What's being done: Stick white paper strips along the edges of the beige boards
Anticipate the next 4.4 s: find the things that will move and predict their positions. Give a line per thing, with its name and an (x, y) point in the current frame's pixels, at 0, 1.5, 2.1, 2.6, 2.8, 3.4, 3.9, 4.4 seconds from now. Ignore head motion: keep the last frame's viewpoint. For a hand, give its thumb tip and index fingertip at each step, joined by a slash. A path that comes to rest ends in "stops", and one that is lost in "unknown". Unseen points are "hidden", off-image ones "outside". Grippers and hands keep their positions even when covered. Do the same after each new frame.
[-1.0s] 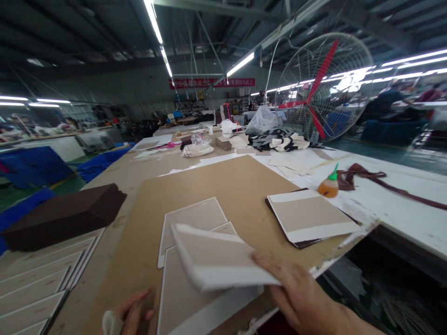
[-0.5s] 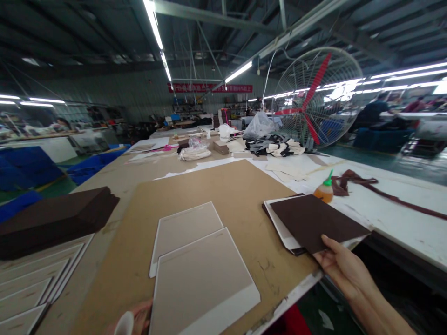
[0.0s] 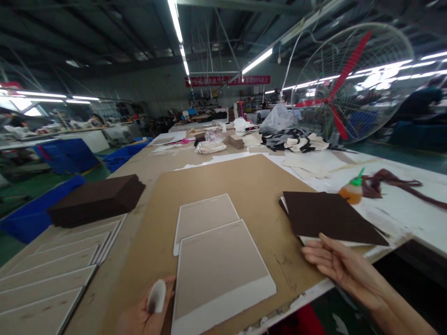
bundle of white paper strips: (156, 297) (196, 310) (174, 324) (181, 318) outside (197, 315) (198, 307) (199, 308)
white paper strip: hidden hidden (249, 324) (243, 310) (244, 276) (217, 258) stops
left hand: (172, 287)/(177, 281) (214, 278)/(211, 269) (195, 295)/(199, 293) outside/(193, 334) (175, 326)/(187, 301) (183, 307)/(192, 302) (180, 314)/(191, 272) (185, 302)/(193, 272)
right hand: (316, 240)/(309, 243) (212, 273)/(218, 283) (210, 294)/(229, 296) (224, 296)/(238, 308) (236, 269)/(247, 276) (200, 253)/(205, 256) (200, 255)/(204, 256) (202, 254)/(208, 255)

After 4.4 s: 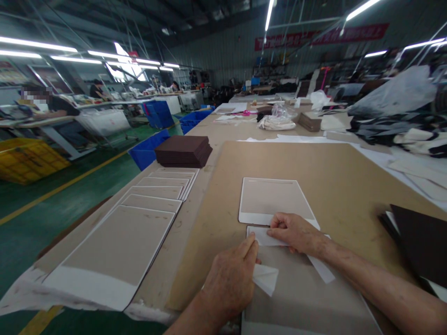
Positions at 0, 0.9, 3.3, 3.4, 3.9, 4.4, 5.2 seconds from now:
beige board with brown back: (297, 287) (297, 287) (383, 289) outside outside outside outside
beige board with brown back: (275, 200) (275, 200) (275, 200) (275, 200) (275, 200) (275, 200) (292, 256)
bundle of white paper strips: (264, 279) (262, 276) hidden hidden hidden (229, 234) (237, 277)
white paper strip: (288, 243) (280, 241) (288, 221) (303, 222) (378, 223) outside (430, 216)
right hand: (270, 232)/(275, 234) (322, 238)/(323, 236) outside/(388, 314) outside unknown

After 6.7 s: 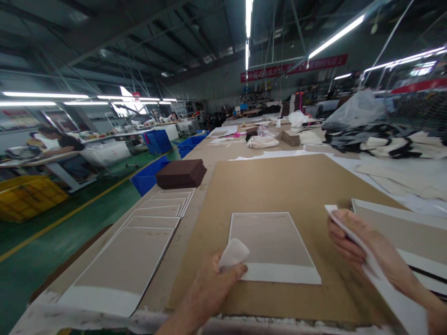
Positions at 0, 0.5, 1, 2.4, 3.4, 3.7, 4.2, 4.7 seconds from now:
beige board with brown back: (269, 245) (271, 262) stops
bundle of white paper strips: (233, 255) (235, 267) (247, 275) (239, 263) (242, 263) stops
white paper strip: (377, 274) (338, 306) (308, 320) (258, 231) stops
left hand: (244, 266)/(242, 268) (227, 272)/(236, 264) (271, 293)/(260, 293) (233, 262)/(239, 245) (234, 262)/(238, 236) (232, 261)/(238, 237) (232, 257)/(238, 237) (230, 257)/(238, 238)
right hand: (328, 220)/(332, 234) (318, 273)/(316, 282) (275, 282)/(285, 301) (245, 225)/(253, 231) (252, 228)/(257, 230) (285, 229)/(289, 231) (291, 231)/(292, 225) (293, 227)/(292, 221)

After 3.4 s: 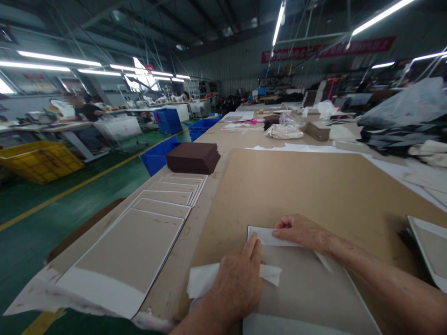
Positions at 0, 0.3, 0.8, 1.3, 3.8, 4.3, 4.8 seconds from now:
beige board with brown back: (297, 284) (297, 284) (297, 284) (297, 284) outside outside outside
left hand: (255, 273)/(259, 240) (251, 271)/(258, 241) (251, 265)/(257, 240) (249, 265)/(256, 241) unknown
right hand: (277, 234)/(281, 236) (321, 242)/(324, 244) (327, 245)/(327, 236) (328, 240)/(327, 231) outside outside outside

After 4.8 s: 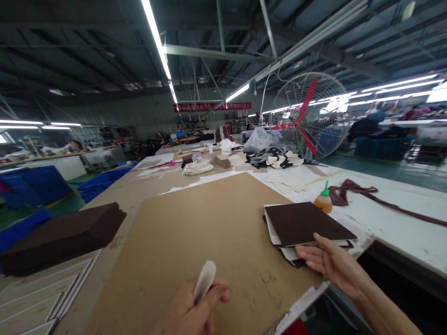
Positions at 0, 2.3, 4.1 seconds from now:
fanned stack of beige boards: (38, 298) (38, 298) outside
right hand: (310, 239)/(304, 243) outside/(130, 323) (65, 302)/(66, 307)

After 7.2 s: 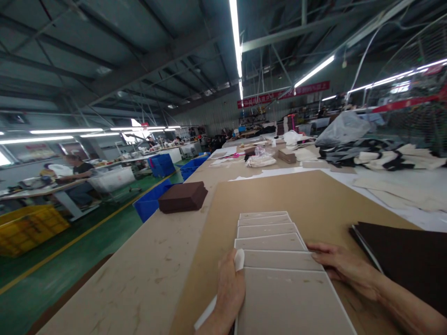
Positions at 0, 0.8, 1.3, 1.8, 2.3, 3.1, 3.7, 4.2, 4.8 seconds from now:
bundle of white paper strips: (237, 262) (204, 268) (241, 310) (261, 297) (272, 296) (255, 287) (205, 334) outside (253, 329)
white paper strip: hidden hidden hidden hidden hidden (294, 301) (375, 313) (283, 288) (283, 289)
fanned stack of beige boards: (279, 270) (278, 292) stops
left hand: (241, 259)/(242, 254) (219, 256)/(219, 257) (249, 275)/(255, 281) (284, 293)/(276, 281) (302, 296)/(293, 293) (271, 278)/(276, 290) (224, 310)/(200, 325) (251, 311)/(247, 322) (244, 305)/(251, 278)
right hand: (311, 256)/(300, 247) (324, 247)/(319, 248) (280, 276)/(283, 293) (281, 273)/(283, 284) (286, 270)/(290, 290) (306, 259)/(300, 257) (318, 267)/(322, 274) (260, 274)/(260, 269) (259, 276)/(257, 268)

